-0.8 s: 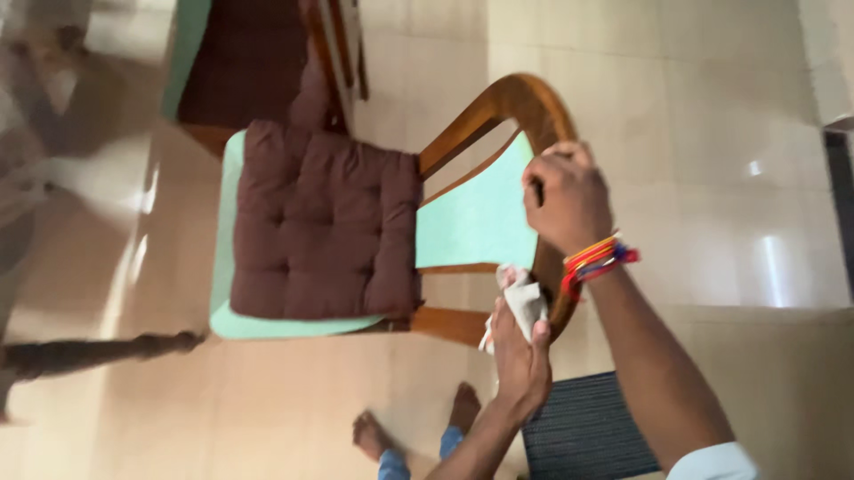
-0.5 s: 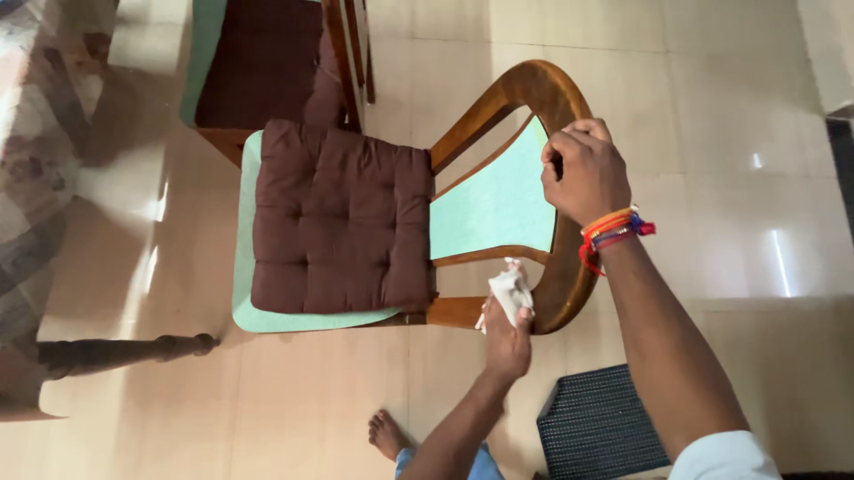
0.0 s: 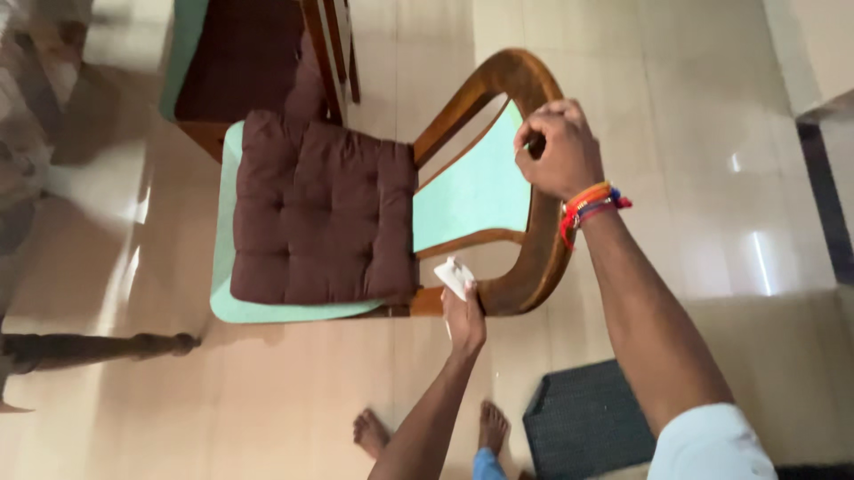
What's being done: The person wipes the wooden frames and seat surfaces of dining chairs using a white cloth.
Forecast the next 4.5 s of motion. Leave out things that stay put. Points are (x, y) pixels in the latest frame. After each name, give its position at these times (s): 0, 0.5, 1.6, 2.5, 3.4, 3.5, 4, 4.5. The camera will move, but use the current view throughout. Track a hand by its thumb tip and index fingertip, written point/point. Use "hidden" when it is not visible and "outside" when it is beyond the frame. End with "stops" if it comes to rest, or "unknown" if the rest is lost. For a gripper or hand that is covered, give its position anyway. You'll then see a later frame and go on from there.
white cloth: (455, 277) (535, 281) (479, 268) (479, 269) (450, 267) (438, 274) (455, 270) (475, 260)
wooden dining chair with brown cushion: (387, 216) (418, 218) (404, 208) (395, 202) stops
left hand: (471, 280)/(465, 271) (548, 302)/(529, 268) (487, 280)/(470, 260) (486, 283)/(476, 259) (462, 284)/(452, 262) (449, 284)/(440, 264) (472, 283)/(453, 265) (483, 274)/(468, 258)
right hand: (526, 145)/(527, 142) (521, 212)/(511, 212) (525, 258)/(511, 237) (533, 253)/(518, 261) (536, 246)/(520, 253) stops

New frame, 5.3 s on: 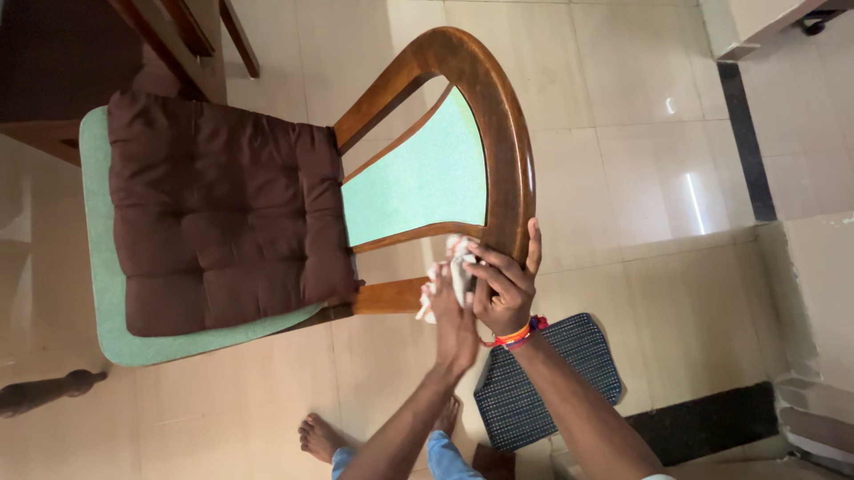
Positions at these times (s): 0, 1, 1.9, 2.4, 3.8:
white cloth: (454, 271) (385, 271) (400, 272) (328, 309) (357, 378)
wooden dining chair with brown cushion: (320, 213) (326, 212) (358, 233) (281, 298) (201, 374)
left hand: (468, 292)/(451, 259) (397, 280)/(371, 262) (410, 288)/(390, 263) (335, 350)/(327, 296) (365, 415)/(360, 355)
right hand: (485, 265)/(469, 264) (496, 268)/(474, 267) (491, 285)/(466, 279) (341, 335)/(339, 315) (403, 433)/(395, 369)

